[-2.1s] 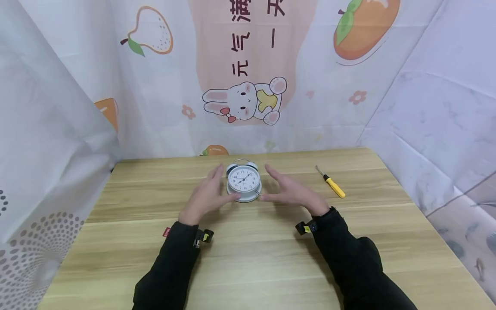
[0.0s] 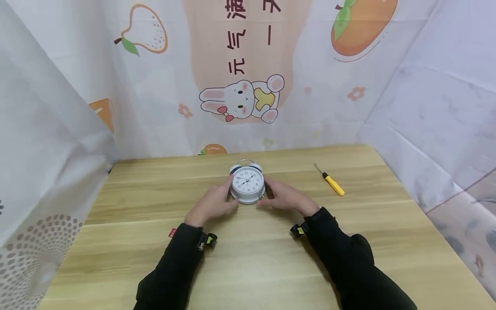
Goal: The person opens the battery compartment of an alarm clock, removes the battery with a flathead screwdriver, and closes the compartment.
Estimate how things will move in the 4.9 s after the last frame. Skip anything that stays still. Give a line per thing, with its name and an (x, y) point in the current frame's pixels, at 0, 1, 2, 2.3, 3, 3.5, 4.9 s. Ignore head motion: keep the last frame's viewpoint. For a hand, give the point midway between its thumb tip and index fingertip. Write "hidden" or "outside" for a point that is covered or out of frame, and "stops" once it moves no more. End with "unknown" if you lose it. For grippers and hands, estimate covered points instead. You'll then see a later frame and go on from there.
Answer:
left hand: (240, 189) (242, 192) (247, 193) (246, 198) (246, 191) (246, 187) (244, 175)
right hand: (260, 190) (265, 191) (265, 176) (263, 177) (259, 183) (258, 185) (254, 190)

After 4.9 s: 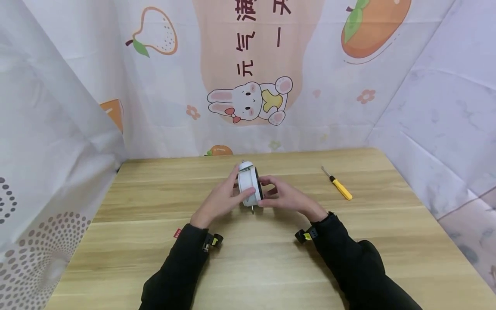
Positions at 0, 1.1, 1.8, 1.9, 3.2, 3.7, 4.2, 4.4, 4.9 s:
white twin-bell alarm clock: (249, 184) (249, 185) (252, 188) (252, 190) (256, 196) stops
left hand: (251, 176) (253, 181) (251, 188) (252, 190) (252, 197) stops
right hand: (261, 192) (266, 188) (267, 185) (267, 185) (269, 187) (261, 203) stops

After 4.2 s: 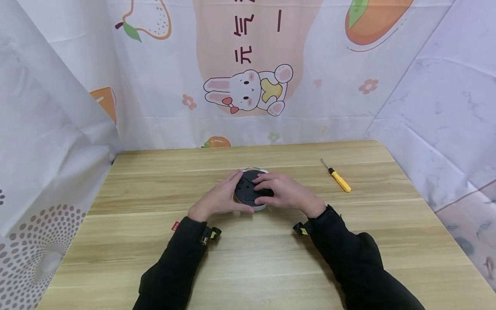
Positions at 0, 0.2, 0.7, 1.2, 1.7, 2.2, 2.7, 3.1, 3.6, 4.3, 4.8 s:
black battery cover: (254, 198) (254, 198) (253, 198) (253, 198) (253, 198) (253, 198) (257, 197) (260, 193) (258, 191) (260, 188) (269, 174)
right hand: (259, 198) (258, 197) (259, 199) (258, 200) (258, 201) (258, 200) (256, 197) (258, 192) (260, 190) (262, 188) (277, 173)

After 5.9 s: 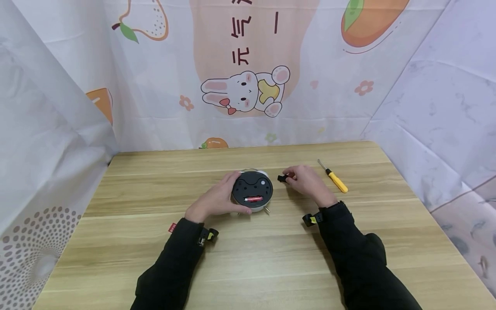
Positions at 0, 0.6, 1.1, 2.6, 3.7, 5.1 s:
yellow-handled flathead screwdriver: (333, 177) (333, 177) (333, 177) (333, 178) (314, 163) (280, 184)
right hand: (290, 177) (290, 179) (299, 171) (333, 177) (317, 163) (281, 184)

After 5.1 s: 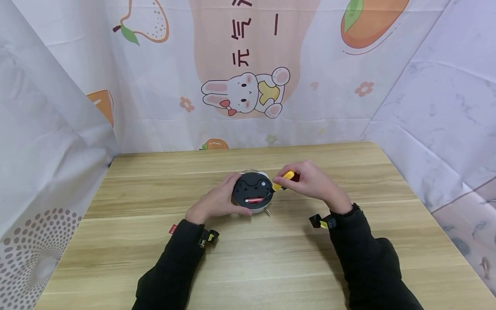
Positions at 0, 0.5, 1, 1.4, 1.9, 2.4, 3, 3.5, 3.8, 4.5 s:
right hand: (281, 184) (282, 188) (287, 192) (287, 196) (287, 190) (282, 197) (280, 196) (277, 196) (285, 188) (287, 194)

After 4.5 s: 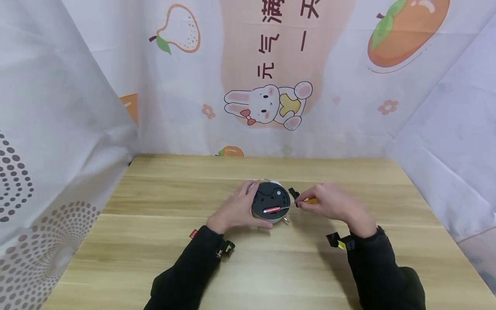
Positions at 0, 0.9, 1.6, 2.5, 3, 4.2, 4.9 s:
white twin-bell alarm clock: (270, 201) (258, 200) (256, 200) (259, 201) stops
yellow-handled flathead screwdriver: (303, 203) (288, 205) (285, 202) (322, 186) (331, 190) (351, 197) (352, 198)
red AA battery: (272, 210) (272, 210) (254, 206) (260, 208) stops
left hand: (270, 203) (259, 202) stops
right hand: (303, 207) (285, 209) (283, 206) (322, 187) (334, 191) (354, 193) (299, 191)

